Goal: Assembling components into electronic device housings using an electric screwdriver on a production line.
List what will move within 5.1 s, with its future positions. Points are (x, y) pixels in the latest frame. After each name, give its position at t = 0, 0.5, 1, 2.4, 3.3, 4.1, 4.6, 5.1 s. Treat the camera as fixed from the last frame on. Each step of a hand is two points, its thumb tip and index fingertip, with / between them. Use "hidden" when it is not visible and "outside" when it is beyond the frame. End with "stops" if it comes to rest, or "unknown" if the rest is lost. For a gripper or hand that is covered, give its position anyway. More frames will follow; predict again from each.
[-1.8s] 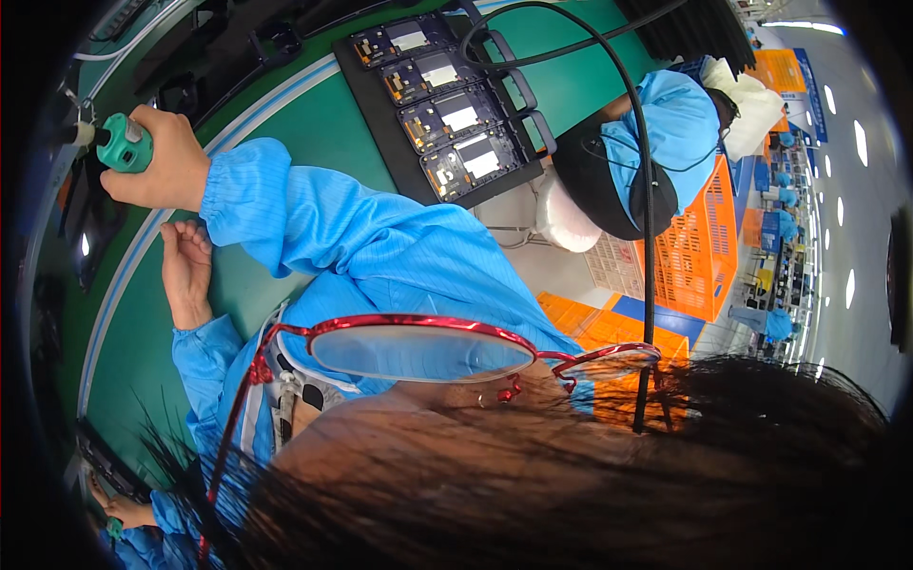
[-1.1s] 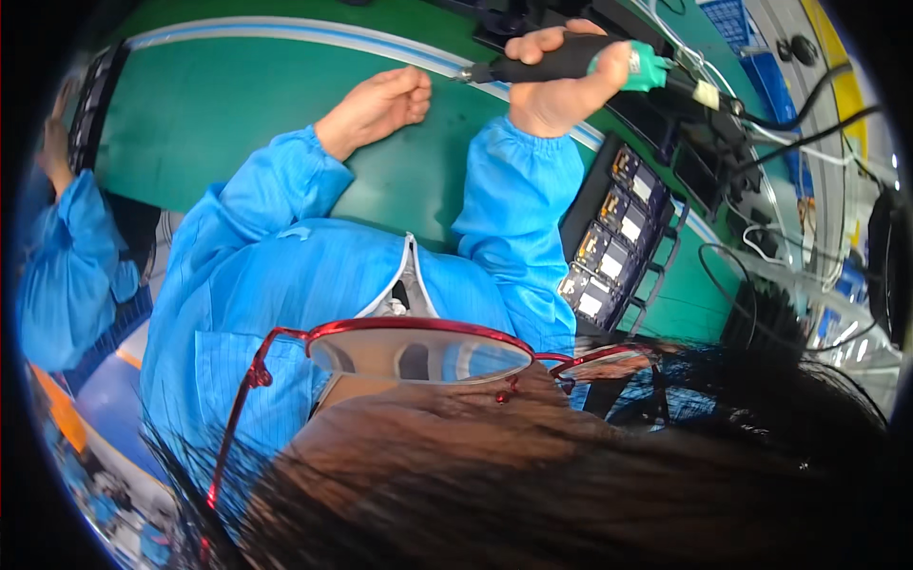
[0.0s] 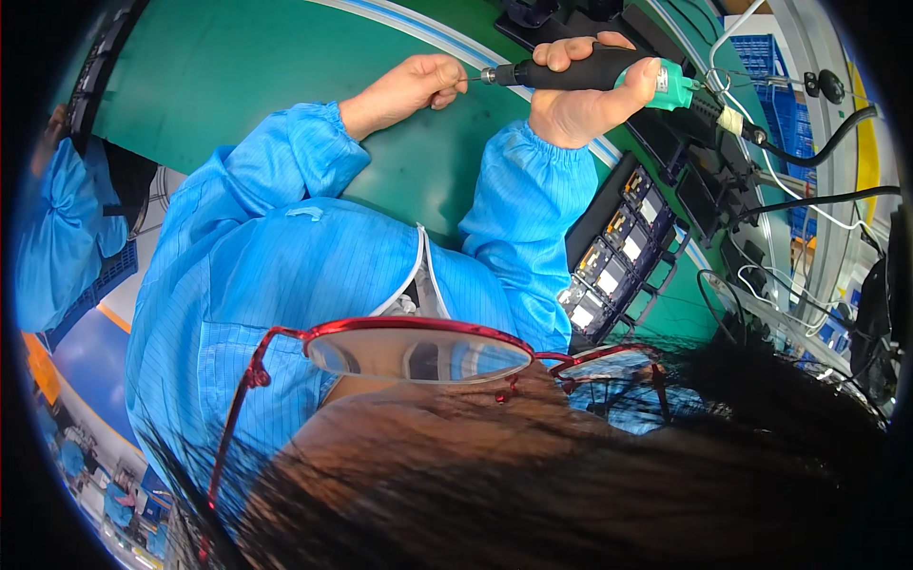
green and black electric screwdriver: (599, 74) (588, 72) (565, 55) (590, 79) (600, 84) (610, 79) (614, 88) (658, 128)
left hand: (459, 67)/(460, 91) (462, 76)/(460, 96) (465, 74)/(465, 94) (466, 68)/(476, 88) (462, 63)/(469, 74) (368, 46)/(372, 48) (333, 50)/(335, 76) (350, 50)/(346, 69)
right hand: (664, 75)/(606, 39) (591, 33)/(593, 34) (521, 20)/(578, 27) (576, 60)/(602, 40) (589, 65)/(619, 48) (614, 57)/(636, 46) (650, 81)/(662, 65) (660, 95)/(680, 81)

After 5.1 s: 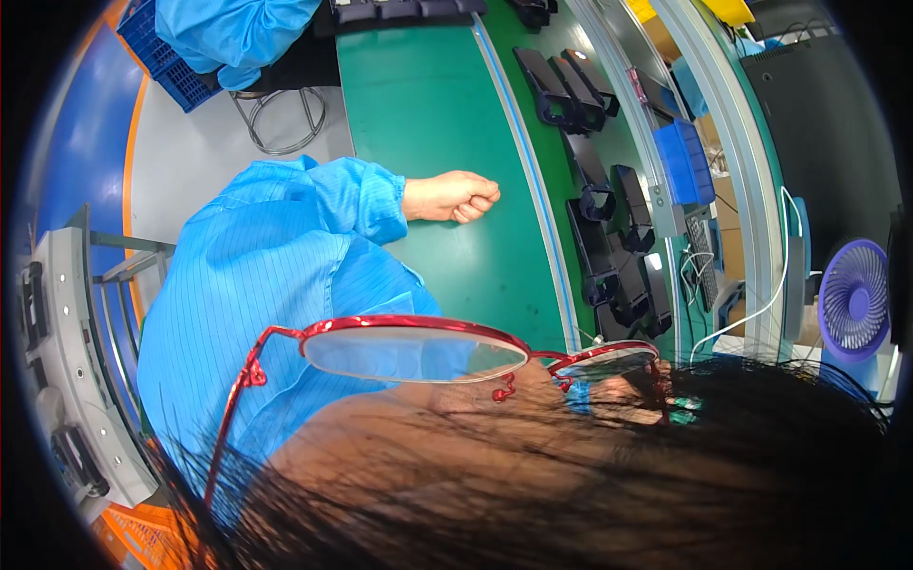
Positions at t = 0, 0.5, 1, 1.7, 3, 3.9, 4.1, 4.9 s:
green and black electric screwdriver: (649, 396) (650, 384) (648, 339) (606, 341) (581, 378) (625, 222) (625, 208) (624, 200)
black tray of four device housings: (407, 10) (415, 44) (418, 58) (434, 133) (446, 223) (465, 211) stops
left hand: (498, 188)/(484, 198) (447, 52)/(443, 53) (404, 6)/(396, 4) (427, 65)/(420, 63) (441, 136)/(434, 132) (541, 142)/(537, 157) (556, 158)/(550, 172) (552, 173)/(544, 183)
right hand: (666, 375)/(683, 371) (647, 354)/(666, 355) (628, 338)/(647, 341) (633, 331)/(650, 328) (616, 373)/(628, 366) (641, 201)/(642, 205) (638, 185)/(636, 190) (638, 177)/(637, 183)

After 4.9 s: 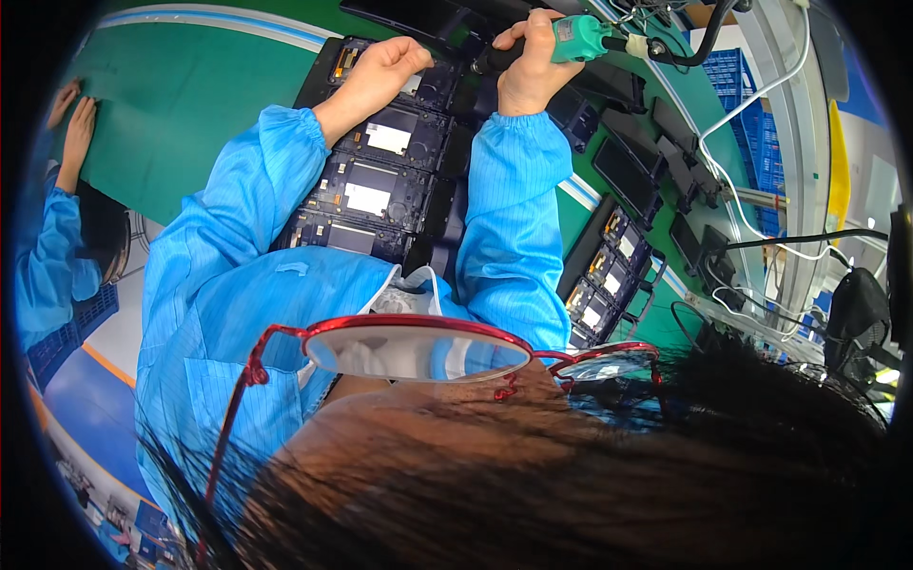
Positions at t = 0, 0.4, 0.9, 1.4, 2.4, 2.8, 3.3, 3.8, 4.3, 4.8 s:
green and black electric screwdriver: (545, 46) (543, 47) (544, 39) (575, 76) (587, 103) (600, 110) (599, 110) (593, 105) (592, 102) (591, 132)
left hand: (431, 52)/(430, 64) (432, 53)/(431, 65) (443, 65)/(439, 69) (451, 68)/(447, 66) (459, 78)/(459, 78) (440, 60)/(443, 82) (438, 64)/(437, 93) (439, 68)/(436, 99) (449, 80)/(443, 95) (412, 94)/(423, 98)
right hand: (546, 13)/(544, 14) (540, 16)/(536, 18) (515, 10)/(518, 17) (616, 63)/(591, 47) (639, 95)/(611, 74) (650, 110)/(627, 77) (642, 108)/(622, 77) (633, 99)/(613, 71) (625, 91)/(601, 64) (603, 111)/(590, 93)

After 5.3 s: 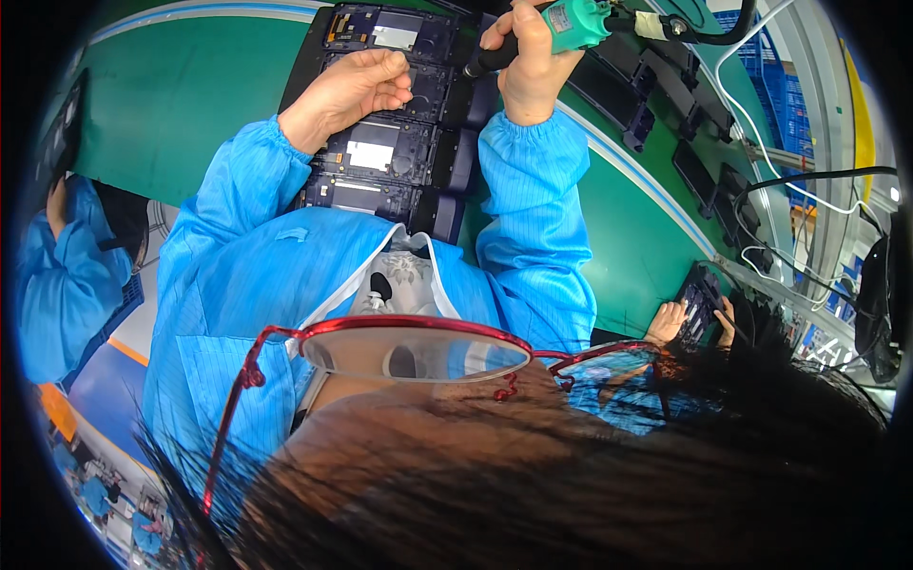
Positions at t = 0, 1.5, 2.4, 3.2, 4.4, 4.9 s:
green and black electric screwdriver: (546, 36) (540, 55) (543, 47) (542, 50) (566, 56) (540, 94)
left hand: (402, 58)/(407, 72) (428, 77)/(426, 86) (402, 58)/(416, 80) unknown
right hand: (522, 3)/outside (590, 28)/(558, 12) (570, 26)/(541, 4) (548, 30)/(540, 1) (578, 38)/(558, 8) (522, 69)/(517, 55)

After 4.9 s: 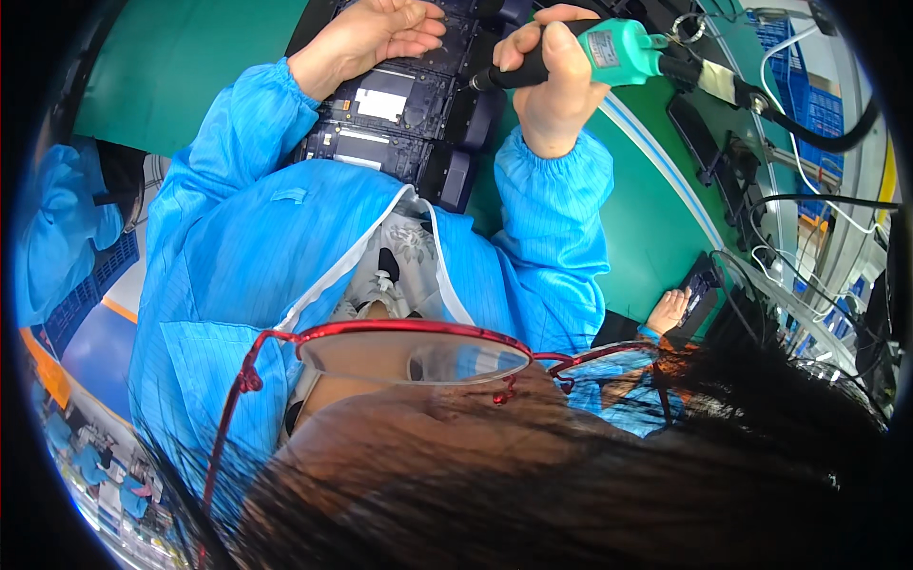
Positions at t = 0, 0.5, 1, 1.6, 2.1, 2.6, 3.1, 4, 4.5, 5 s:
green and black electric screwdriver: (576, 58) (557, 51) (534, 35) (575, 38) (580, 42) (579, 36) (579, 39) (572, 113) (541, 108) (507, 81)
left hand: (421, 7)/(436, 15) (406, 10)/(427, 25) (418, 50)/(433, 56) (421, 52)/(434, 72) (416, 45)/(426, 75) (420, 46)/(425, 80) (418, 49)/(423, 83) (433, 122)/(407, 96) (435, 133)/(416, 107) (438, 128)/(423, 104)
right hand: (560, 30)/(555, 15) (524, 24)/(528, 13) (484, 16)/(497, 5) (575, 14)/outside (594, 19)/outside (599, 14)/outside (603, 19)/outside (573, 92)/(549, 63) (500, 80)/(510, 69) (457, 80)/(464, 66)

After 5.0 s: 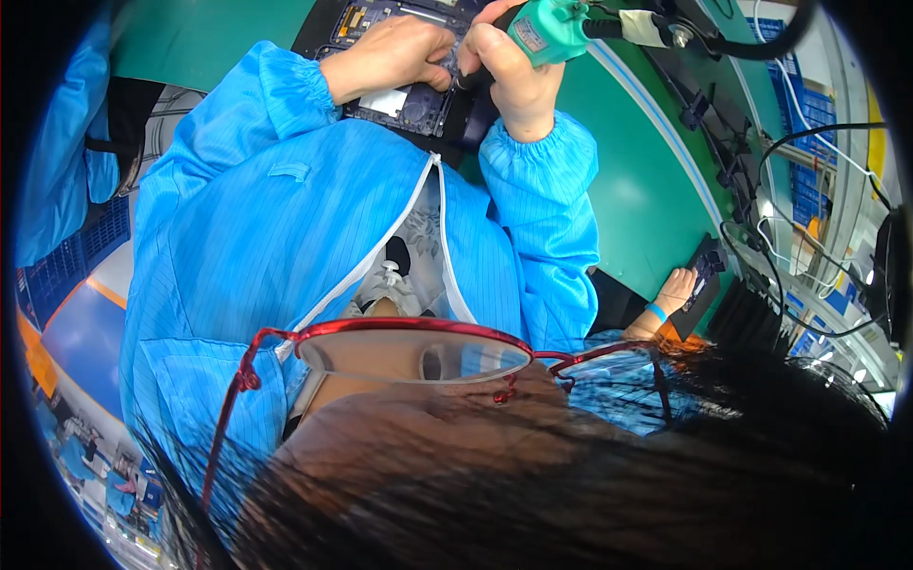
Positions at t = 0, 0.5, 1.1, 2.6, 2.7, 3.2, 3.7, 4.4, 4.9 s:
green and black electric screwdriver: (528, 40) (636, 119) (626, 119) (649, 87) (677, 47) hidden hidden hidden hidden
black tray of four device housings: (417, 36) (417, 36) (423, 19) (378, 24) (340, 13) outside stops
left hand: (442, 84)/(427, 60) outside outside outside outside outside unknown
right hand: (478, 35)/(484, 22) (655, 113)/(654, 87) (651, 111)/(645, 90) (632, 32)/(646, 44) outside/(653, 0) unknown

